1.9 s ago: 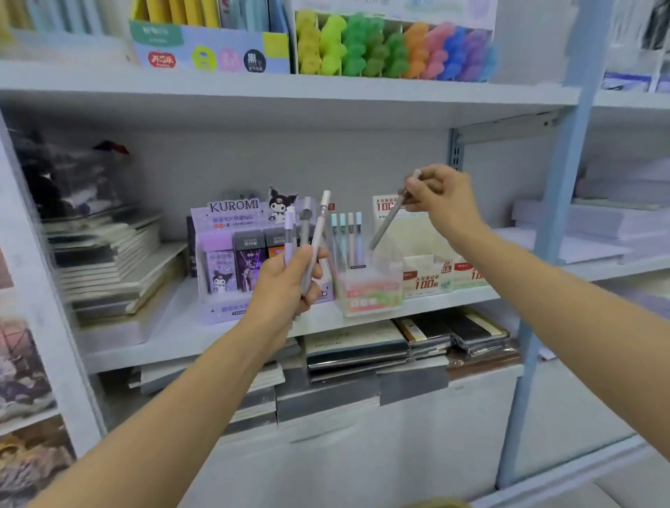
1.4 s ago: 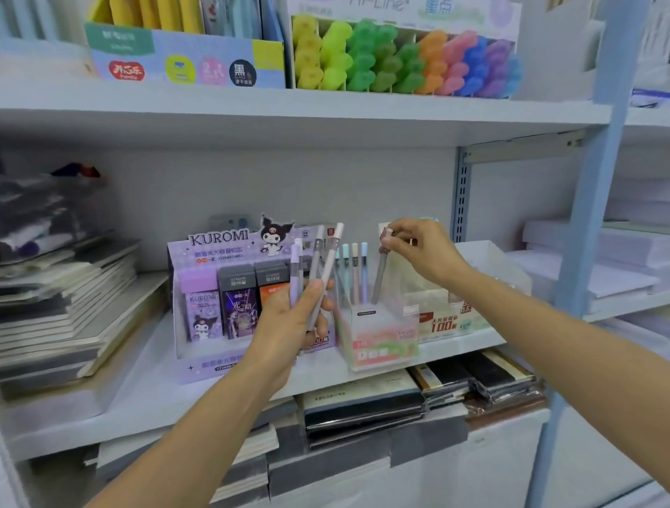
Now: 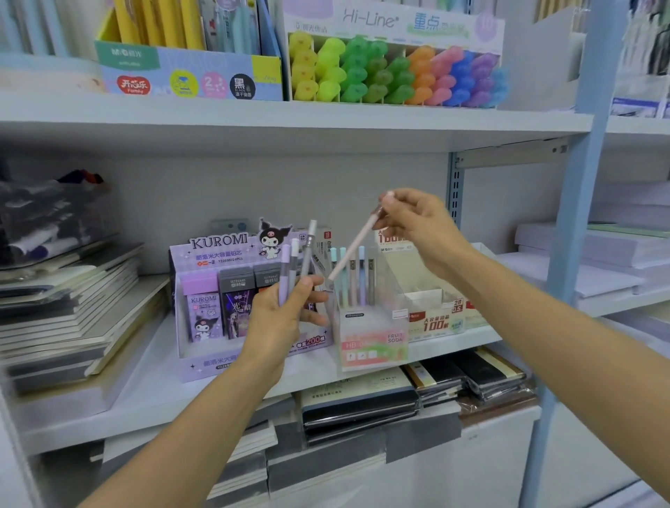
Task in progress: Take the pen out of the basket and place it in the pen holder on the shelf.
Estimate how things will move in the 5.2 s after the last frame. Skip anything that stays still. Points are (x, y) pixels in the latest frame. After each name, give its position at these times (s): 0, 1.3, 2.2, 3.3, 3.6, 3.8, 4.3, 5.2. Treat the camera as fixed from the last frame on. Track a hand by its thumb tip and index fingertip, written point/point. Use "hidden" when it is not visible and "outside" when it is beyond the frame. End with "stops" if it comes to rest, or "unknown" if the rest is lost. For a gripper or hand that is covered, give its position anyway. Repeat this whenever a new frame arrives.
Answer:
grey pen with white cap: (307, 257) (330, 271) (360, 276) hidden hidden hidden hidden hidden
light grey pen with white cap: (293, 268) (299, 279) (309, 288) (350, 266) (369, 268) (367, 273) (360, 280) hidden
lavender pen: (284, 278) (290, 285) (300, 303) (321, 301) (306, 289) (307, 289) (321, 292) (386, 267)
left hand: (308, 277)/(321, 279) (332, 289)/(331, 288) (310, 292)/(329, 300) (334, 285)/(350, 286) (314, 284)/(319, 296) (314, 287)/(318, 297) (327, 291)/(334, 298) (370, 332)/(362, 291)
right hand: (384, 202)/(376, 207) (333, 241)/(335, 236) (363, 254)/(361, 247) (363, 233)/(363, 222) (376, 244)/(378, 230) (371, 248)/(372, 236) (358, 260)/(361, 248) (397, 231)/(393, 234)

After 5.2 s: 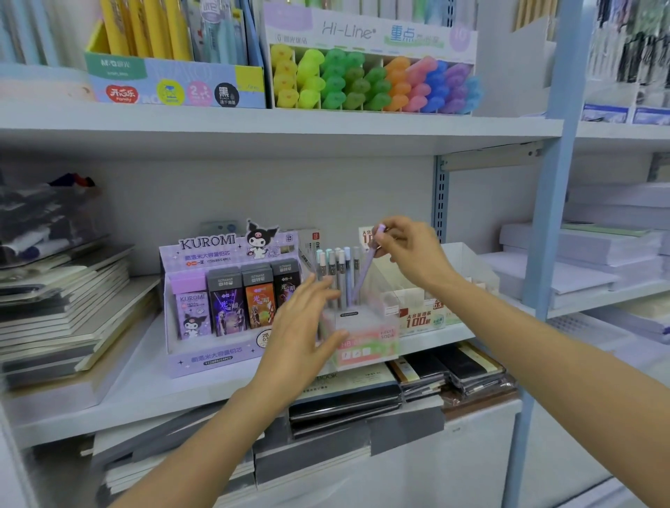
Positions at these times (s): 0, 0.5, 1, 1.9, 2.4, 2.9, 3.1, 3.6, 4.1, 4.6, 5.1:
lavender pen: (367, 266) (353, 275) (348, 273) stops
orange pencil lead case: hidden hidden hidden outside outside outside outside outside outside outside (295, 432)
purple Kuromi pencil lead case: hidden hidden hidden outside outside outside outside outside outside outside (303, 488)
black pencil lead case: hidden hidden hidden outside outside outside outside outside outside outside (365, 405)
left hand: (350, 327)/(343, 288) (348, 328)/(339, 288) (336, 333)/(334, 300) outside outside outside outside outside outside outside (314, 461)/(320, 451)
right hand: (378, 231)/(374, 234) (352, 247)/(352, 239) (360, 249)/(356, 248) outside outside outside outside outside outside outside (378, 386)/(371, 379)

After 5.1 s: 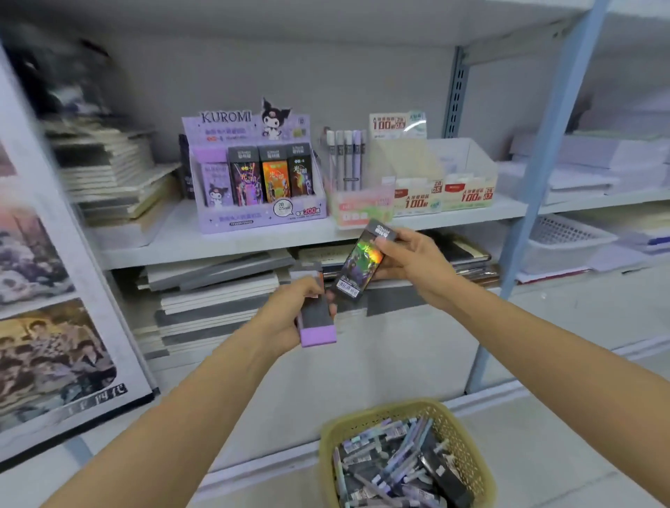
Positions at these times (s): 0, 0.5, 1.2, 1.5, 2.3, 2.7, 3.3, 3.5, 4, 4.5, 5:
orange pencil lead case: (307, 272) (225, 173) (231, 172) (232, 181) (244, 170) (239, 185) (231, 183) (231, 195) (134, 202) (146, 212) (164, 208)
purple Kuromi pencil lead case: (313, 310) (255, 210) (250, 211) (251, 216) (267, 211) (281, 184) (276, 169) (275, 199) (210, 150) (210, 176) (213, 176)
black pencil lead case: (364, 259) (323, 133) (305, 166) (303, 169) hidden hidden hidden hidden hidden hidden hidden
left hand: (322, 293)/(327, 287) (258, 191)/(248, 180) (256, 192)/(242, 173) (259, 197)/(248, 179) (274, 192)/(262, 176) (268, 182)/(263, 180) (265, 176)/(260, 169) (264, 204)/(255, 192) (154, 196)/(152, 193) (159, 202)/(158, 196) (180, 202)/(174, 194)
right hand: (376, 241)/(371, 239) (334, 110)/(331, 98) (307, 148)/(300, 143) (303, 151)/(295, 147) (254, 166)/(259, 156) (292, 151)/(273, 137) (288, 165)/(285, 177) (272, 156)/(264, 134) (222, 124)/(220, 115) (211, 151)/(206, 143) (220, 138)/(218, 131)

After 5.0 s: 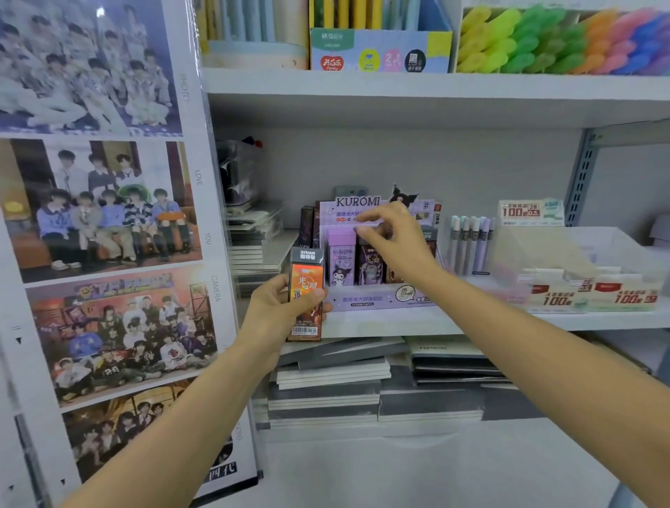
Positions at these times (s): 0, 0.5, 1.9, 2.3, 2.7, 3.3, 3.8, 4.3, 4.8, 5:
orange pencil lead case: (306, 292) (395, 240) (423, 258) (413, 246) stops
grey pen with pale pink cap: hidden hidden hidden hidden hidden hidden hidden (485, 506) (493, 466) (515, 416)
light blue pen: hidden hidden hidden hidden hidden hidden hidden (468, 505) (461, 453) (474, 401)
purple pen: hidden hidden hidden hidden hidden hidden hidden outside (479, 465) (488, 413)
teal pen: hidden hidden hidden hidden hidden hidden hidden outside (458, 488) (469, 458)
left hand: (323, 289)/(314, 278) (367, 302)/(357, 281) (391, 329)/(393, 286) (393, 329)/(393, 281) (442, 484)/(449, 468) outside outside outside (481, 488)/(487, 506) (494, 443)/(502, 457)
right hand: (359, 226)/(356, 219) (425, 216)/(424, 206) (429, 233)/(425, 224) (438, 232)/(433, 220) (468, 441)/(469, 452) outside outside outside (503, 441)/(488, 435) (523, 388)/(521, 395)

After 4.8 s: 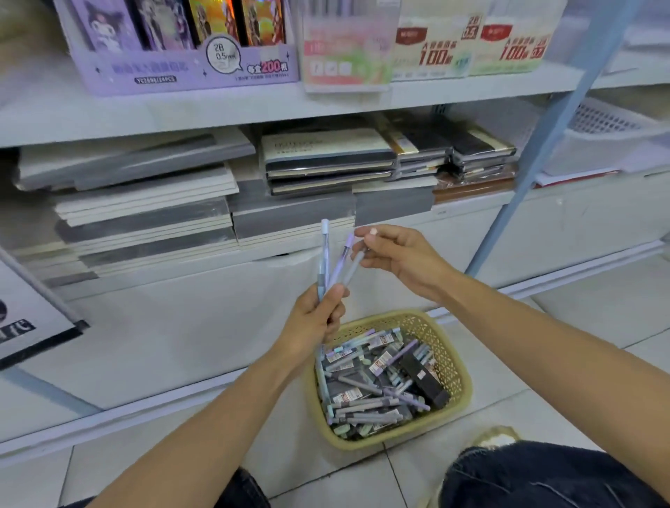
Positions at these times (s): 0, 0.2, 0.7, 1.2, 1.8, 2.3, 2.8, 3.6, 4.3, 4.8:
grey pen with pale pink cap: (356, 262) (370, 205) outside outside outside outside outside outside outside outside
light blue pen: (325, 257) (327, 196) outside outside outside outside outside outside outside outside
purple pen: (341, 264) (343, 207) outside outside outside outside outside outside outside outside
teal pen: (320, 288) (321, 256) (303, 61) outside outside outside outside outside outside outside
left hand: (341, 283)/(348, 296) (346, 236)/(355, 248) (340, 14)/(357, 60) outside outside outside outside outside outside outside
right hand: (367, 238)/(356, 236) (381, 172)/(379, 181) outside outside outside outside outside outside outside outside

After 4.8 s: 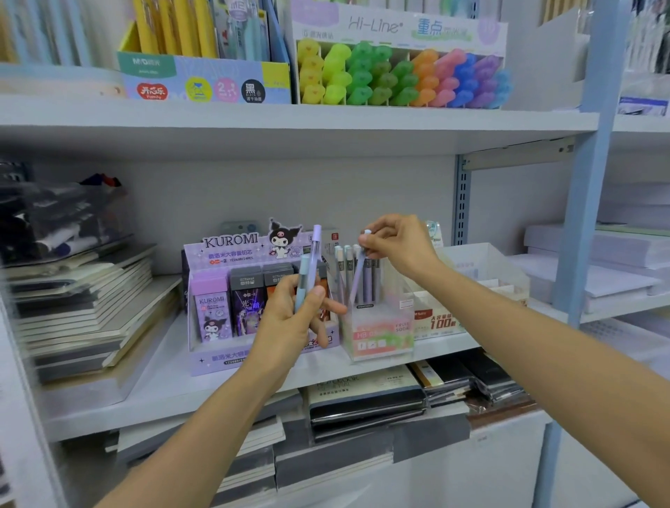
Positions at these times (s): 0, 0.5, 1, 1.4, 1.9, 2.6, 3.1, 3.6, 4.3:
purple pen: (313, 260) (313, 264) (321, 260) (330, 254) (328, 258) (357, 251) (367, 274) (359, 284) (383, 291)
teal pen: (303, 281) (299, 286) (302, 283) (313, 279) (314, 284) (316, 273) (325, 289) (324, 290) (352, 273)
left hand: (320, 284)/(320, 281) (318, 288)/(320, 292) (323, 285)/(328, 286) (329, 281)/(337, 284) (330, 283)/(343, 283) (330, 275)/(347, 283) (355, 307)/(349, 288) (355, 307)/(348, 287) (360, 277)/(362, 268)
right hand: (361, 240)/(365, 237) (353, 242)/(358, 238) (355, 240)/(360, 238) (351, 250)/(356, 247) (344, 257)/(354, 253) (378, 205)/(377, 211) (368, 241)/(375, 242) (350, 260)/(360, 254) (363, 242)/(357, 235)

